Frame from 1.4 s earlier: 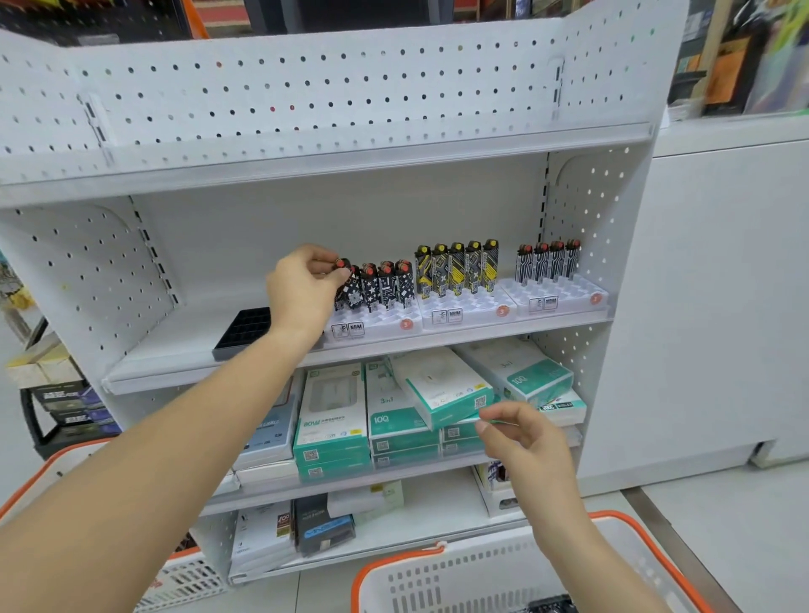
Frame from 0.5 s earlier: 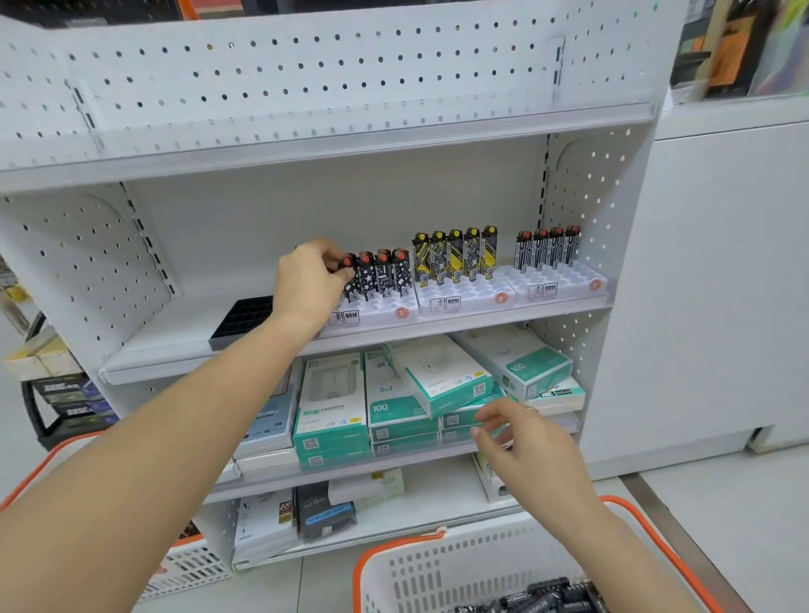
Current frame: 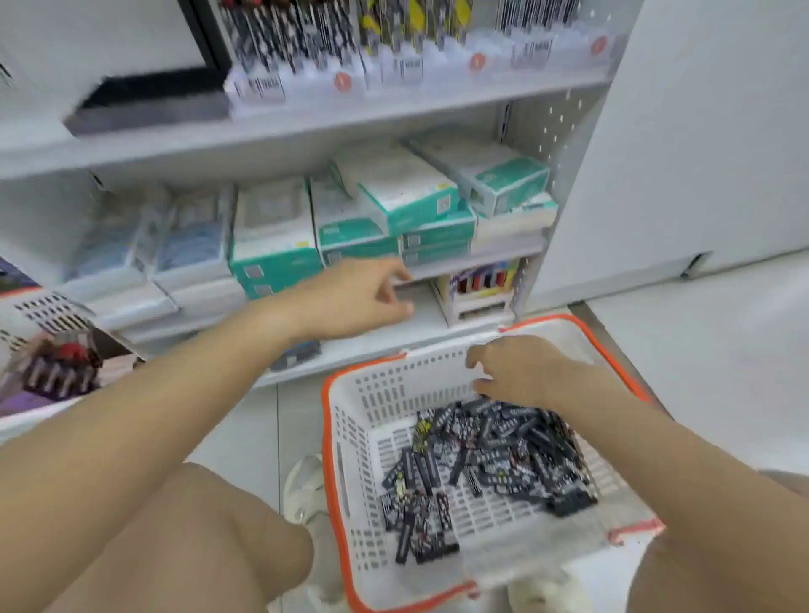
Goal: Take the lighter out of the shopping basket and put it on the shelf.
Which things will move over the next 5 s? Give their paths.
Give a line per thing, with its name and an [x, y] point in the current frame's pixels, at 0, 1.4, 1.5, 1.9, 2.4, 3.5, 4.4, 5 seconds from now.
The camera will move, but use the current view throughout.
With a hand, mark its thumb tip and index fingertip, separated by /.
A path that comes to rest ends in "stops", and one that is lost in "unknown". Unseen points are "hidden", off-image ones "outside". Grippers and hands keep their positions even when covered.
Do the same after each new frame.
bunch of patterned lighters: hidden [422, 510] [422, 514] [431, 513] [453, 493] [475, 253] [450, 209] [443, 200]
slim black lighter: hidden hidden hidden hidden hidden [388, 268] outside [172, 1]
white-dotted black lighter with red button: hidden hidden hidden hidden hidden [449, 218] [425, 175] [419, 166]
left hand: [417, 305]/[414, 278] [414, 529]/[403, 525] [417, 529]/[405, 525] [428, 505]/[430, 510] [459, 499]/[454, 492] [395, 237]/[423, 254] outside [157, 17]/outside
right hand: [466, 373]/[463, 356] [423, 517]/[436, 506] [419, 510]/[435, 504] [409, 497]/[421, 516] [434, 467]/[447, 476] [441, 223]/[453, 238] [415, 176]/[420, 199] [409, 168]/[413, 190]

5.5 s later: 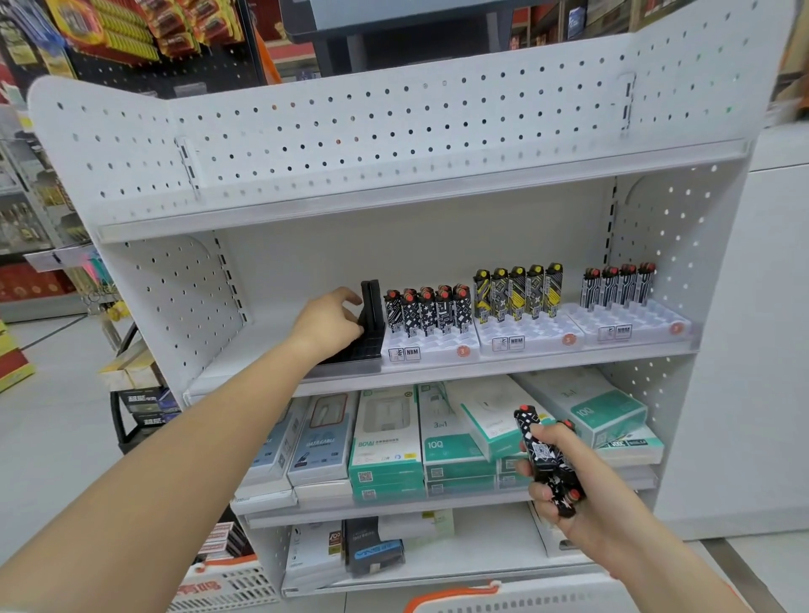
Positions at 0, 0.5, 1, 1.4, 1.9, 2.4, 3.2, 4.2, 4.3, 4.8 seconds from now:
bunch of patterned lighters: [552, 465] [550, 470] [562, 465] [566, 476] [569, 479] [574, 475] [601, 482] [575, 474] [573, 475] [581, 450]
white-dotted black lighter with red button: [531, 432] [529, 437] [542, 433] [544, 441] [547, 442] [551, 438] [438, 324] [394, 316] stops
yellow-and-black patterned lighter: hidden hidden hidden hidden hidden hidden [570, 433] [540, 427] [537, 429] [544, 418]
left hand: [358, 326]/[361, 303] [357, 295]/[354, 314] [344, 290]/[336, 290] [352, 304]/[343, 281] [354, 294]/[352, 274] [376, 277]/[388, 260] [441, 309]/[438, 294] [394, 294]/[387, 293] [395, 297]/[387, 295] [536, 392]/[536, 381]
right hand: [523, 432]/[522, 449] [520, 438]/[520, 453] [532, 434]/[536, 445] [535, 442]/[538, 454] [539, 443]/[541, 456] [542, 444]/[544, 455] [555, 444]/[564, 465] [522, 454]/[530, 465] [523, 455]/[529, 466] [525, 447]/[542, 446]

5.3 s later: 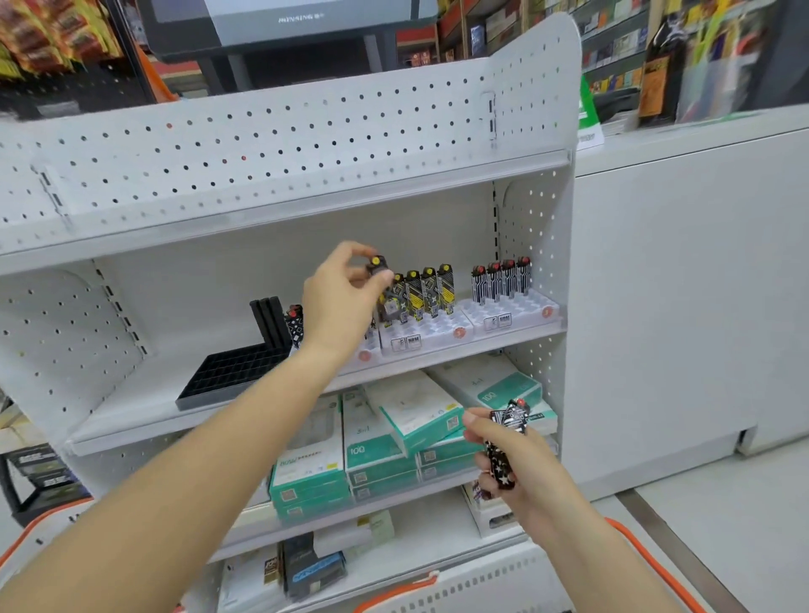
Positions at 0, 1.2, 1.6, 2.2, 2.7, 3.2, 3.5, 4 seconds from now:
bunch of patterned lighters: [504, 439] [494, 421] [497, 429] [490, 437] [488, 436] [481, 437] [476, 425] [510, 420]
yellow-and-black patterned lighter: [383, 283] [383, 305] stops
star-patterned black lighter with red button: hidden [481, 432] [444, 394] [323, 303] [277, 329] [290, 336] stops
maze-patterned black lighter with red button: hidden hidden hidden hidden hidden hidden [456, 417] [443, 390]
geometric-patterned lighter with red button: hidden hidden hidden hidden hidden hidden [492, 418] [510, 420]
left hand: [391, 269]/[380, 255] [472, 397]/[473, 401] [431, 380]/[439, 367] [324, 284]/[313, 280] [280, 309]/[273, 310] [293, 319]/[285, 312] [355, 342]/[363, 343] [433, 380]/[432, 377]
right hand: [460, 420]/[461, 414] [465, 435]/[462, 402] [458, 405]/[440, 395] [441, 434]/[438, 414] [438, 431]/[438, 412] [440, 436]/[428, 417] [461, 447]/[425, 406] [460, 411]/[444, 396]

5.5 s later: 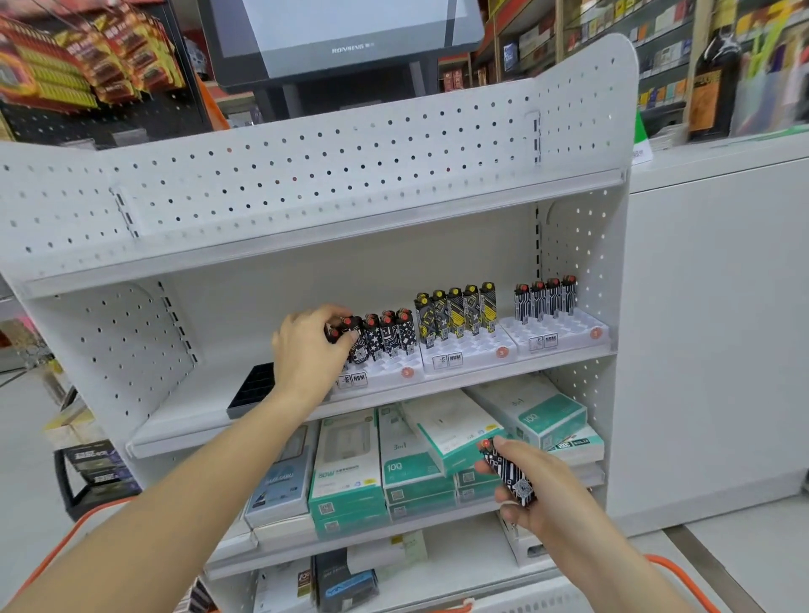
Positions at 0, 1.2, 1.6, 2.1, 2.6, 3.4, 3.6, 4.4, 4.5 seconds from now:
geometric-patterned lighter with red button: [508, 473] [504, 432] [503, 430] [350, 307] [369, 334] [372, 343] [372, 340] hidden hidden
left hand: [355, 327]/[352, 311] [479, 404]/[503, 398] [480, 412]/[489, 401] [341, 293]/[342, 284] [367, 310]/[364, 305] [375, 329]/[370, 317] [387, 383]/[401, 377] outside outside
right hand: [487, 441]/[476, 449] [493, 460]/[503, 409] [521, 426]/[499, 417] [479, 471]/[470, 467] [493, 545]/[498, 520] [494, 540]/[495, 512] [507, 575]/[502, 539] outside outside

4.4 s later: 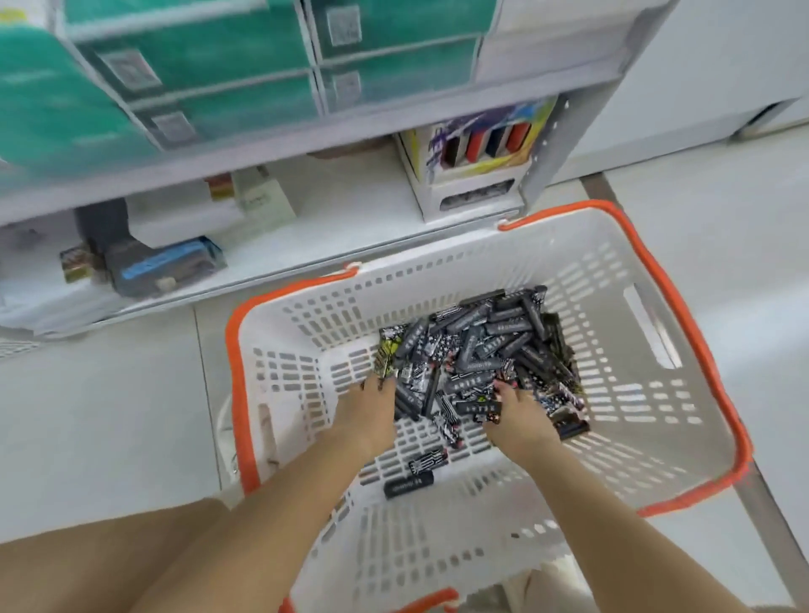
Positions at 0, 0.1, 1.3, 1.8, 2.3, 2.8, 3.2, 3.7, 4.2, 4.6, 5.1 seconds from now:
bunch of slim black lighters: hidden hidden [424, 421] [426, 415] [420, 422] [399, 429] [407, 468] [395, 435] outside hidden hidden
zebra-striped lighter with red button: hidden hidden hidden hidden hidden hidden hidden [432, 417] [231, 133] hidden hidden
left hand: [381, 421]/[392, 373] [378, 412]/[391, 356] [406, 361]/[378, 386] [427, 411]/[413, 398] [423, 416]/[421, 414] [412, 408]/[410, 426] [422, 440]/[428, 469] [433, 408]/[431, 435] unknown
right hand: [484, 422]/[501, 379] [479, 406]/[499, 360] [448, 398]/[478, 408] [432, 417]/[445, 401] [421, 410]/[426, 416] [413, 417]/[394, 428] [425, 448]/[404, 461] [434, 398]/[427, 391] unknown

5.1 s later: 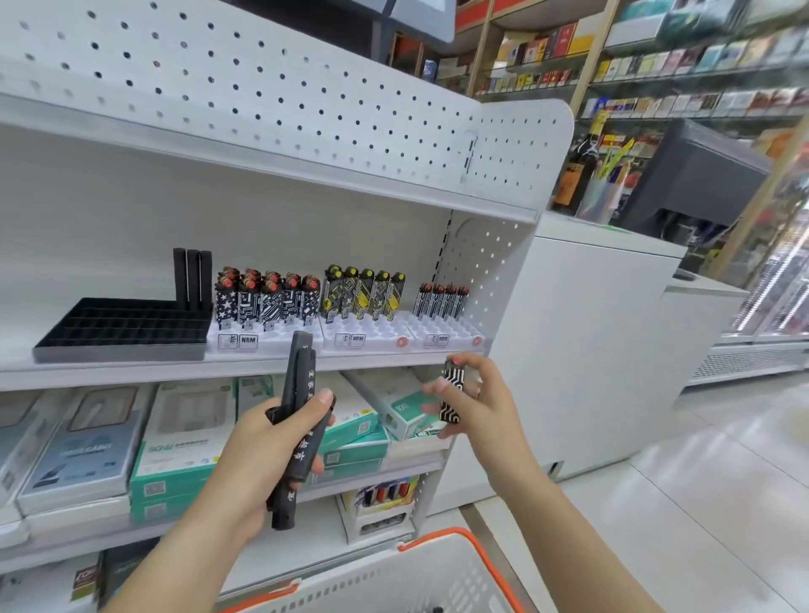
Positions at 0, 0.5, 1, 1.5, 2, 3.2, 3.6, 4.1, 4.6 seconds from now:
bunch of slim black lighters: [296, 423] [305, 411] [293, 402] [278, 399] [286, 407] [223, 389] [84, 405] [57, 413] outside
zebra-striped lighter with red button: [451, 391] [448, 290] [419, 273] [414, 293] [417, 298] hidden hidden hidden hidden
slim black lighter with white print: hidden hidden hidden hidden hidden [226, 342] [216, 299] [109, 397] [132, 259]
left hand: [330, 393]/[329, 415] [335, 378]/[337, 400] [322, 368]/[325, 390] [309, 365]/[311, 387] [314, 371]/[315, 393] [244, 381]/[239, 378] [111, 348]/[119, 342] [87, 357]/[95, 355] [4, 331]/[19, 342]
right hand: [434, 383]/[446, 359] [453, 284]/[455, 270] [411, 257]/[432, 255] [408, 280]/[426, 276] [417, 279]/[422, 279] [228, 306]/[242, 317] [229, 273]/[225, 299] [89, 406]/[94, 378] [122, 239]/[111, 226]

